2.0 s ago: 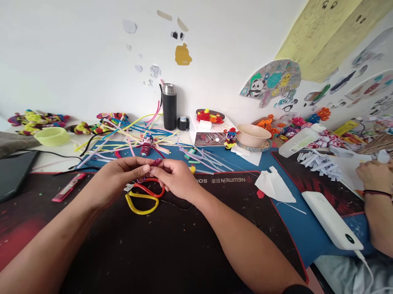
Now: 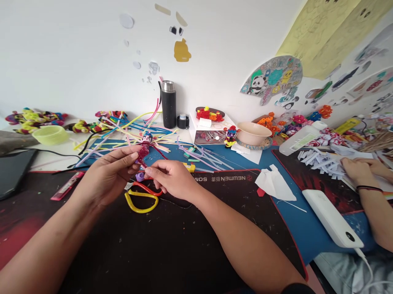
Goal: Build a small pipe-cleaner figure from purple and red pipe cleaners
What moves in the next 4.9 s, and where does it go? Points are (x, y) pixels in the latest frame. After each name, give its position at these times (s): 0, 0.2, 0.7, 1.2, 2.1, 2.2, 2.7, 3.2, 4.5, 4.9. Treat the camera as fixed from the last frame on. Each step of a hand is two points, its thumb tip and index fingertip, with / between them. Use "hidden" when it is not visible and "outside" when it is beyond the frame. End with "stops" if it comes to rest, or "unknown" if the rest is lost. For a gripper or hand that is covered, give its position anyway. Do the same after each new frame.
dark red coiled pipe-cleaner piece: (143, 153) (143, 152) (142, 152) (127, 146) (152, 164) (152, 164) (148, 166) (148, 167) (151, 166) (152, 165)
left hand: (143, 157)/(140, 148) (142, 156)/(138, 148) (141, 158)/(139, 149) (128, 146)/(121, 141) (155, 167)/(155, 160) (157, 169)/(155, 161) (156, 172)/(155, 162) (154, 172)/(158, 163) (156, 172)/(156, 162) (154, 171)/(155, 161)
right hand: (143, 169)/(146, 180) (142, 171)/(145, 180) (144, 169)/(146, 180) (146, 169)/(148, 177) (150, 157)/(158, 171) (149, 157)/(157, 170) (150, 157)/(158, 172) (152, 157)/(161, 172) (150, 155)/(162, 173) (154, 153)/(160, 172)

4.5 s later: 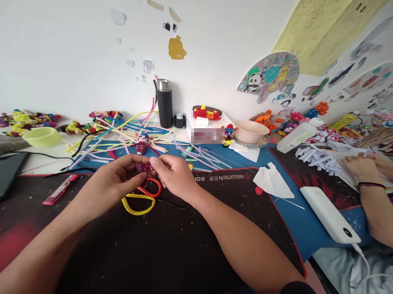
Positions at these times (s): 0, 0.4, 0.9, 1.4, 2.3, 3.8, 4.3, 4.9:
left hand: (152, 173)/(152, 163) (150, 172)/(151, 161) (144, 166)/(146, 163) (150, 170)/(151, 162) (146, 170)/(151, 167) (145, 168)/(149, 163) (141, 165)/(145, 168) (153, 165)/(149, 170)

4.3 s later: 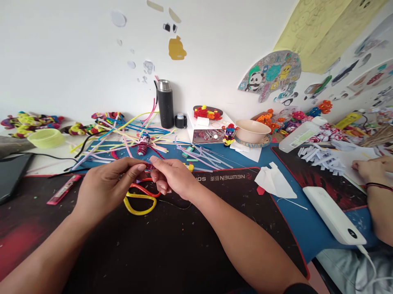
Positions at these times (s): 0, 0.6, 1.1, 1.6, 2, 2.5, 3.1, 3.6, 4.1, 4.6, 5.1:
left hand: (142, 165)/(146, 168) (154, 165)/(150, 170) (151, 162)/(147, 167) (154, 162)/(150, 168) (147, 159)/(144, 167) (146, 162)/(139, 171) (149, 159)/(146, 166) (155, 166)/(152, 163) (153, 165)/(147, 162) (149, 164)/(149, 163) (155, 163)/(149, 162)
right hand: (147, 154)/(155, 178) (147, 157)/(156, 178) (151, 152)/(152, 174) (150, 154)/(155, 175) (146, 162)/(152, 163) (146, 168)/(146, 162) (150, 159)/(151, 160) (149, 160)/(156, 167) stops

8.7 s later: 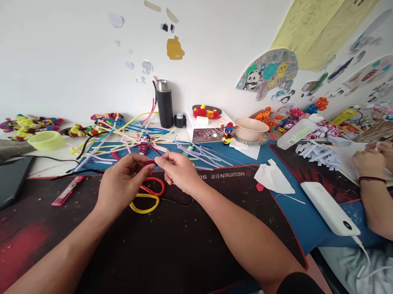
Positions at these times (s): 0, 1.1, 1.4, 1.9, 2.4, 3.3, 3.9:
left hand: (156, 166)/(149, 164) (156, 163)/(150, 156) (154, 162)/(149, 156) (156, 162)/(147, 158) (158, 166)/(152, 158) (157, 168)/(155, 158) (151, 165)/(152, 161)
right hand: (150, 158)/(157, 167) (151, 156)/(157, 163) (154, 151)/(160, 162) (150, 155)/(156, 164) stops

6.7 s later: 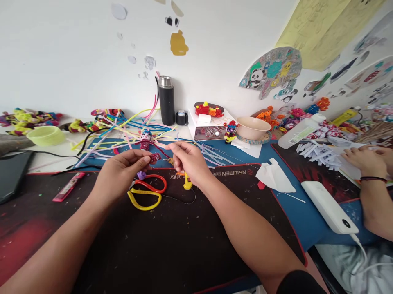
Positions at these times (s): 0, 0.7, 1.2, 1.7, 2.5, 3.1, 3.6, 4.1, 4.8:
dark red coiled pipe-cleaner piece: (154, 158) (170, 171) (163, 171) stops
small purple pipe-cleaner ball: (141, 175) (141, 175) (141, 175) (142, 175) (155, 160) (157, 160) (157, 156) (156, 161) (154, 162)
left hand: (157, 157)/(153, 157) (164, 168)/(163, 173) (127, 150)/(127, 154) (147, 177)/(147, 175) (157, 160)/(152, 158) (158, 160)/(153, 160) (158, 158)/(155, 156) (159, 161)/(156, 162) (156, 162)/(153, 161)
right hand: (166, 142)/(165, 151) (168, 142)/(165, 150) (167, 143)/(165, 152) (164, 144)/(162, 155) (154, 154)/(158, 161) (156, 153)/(159, 161) (156, 157)/(158, 163) stops

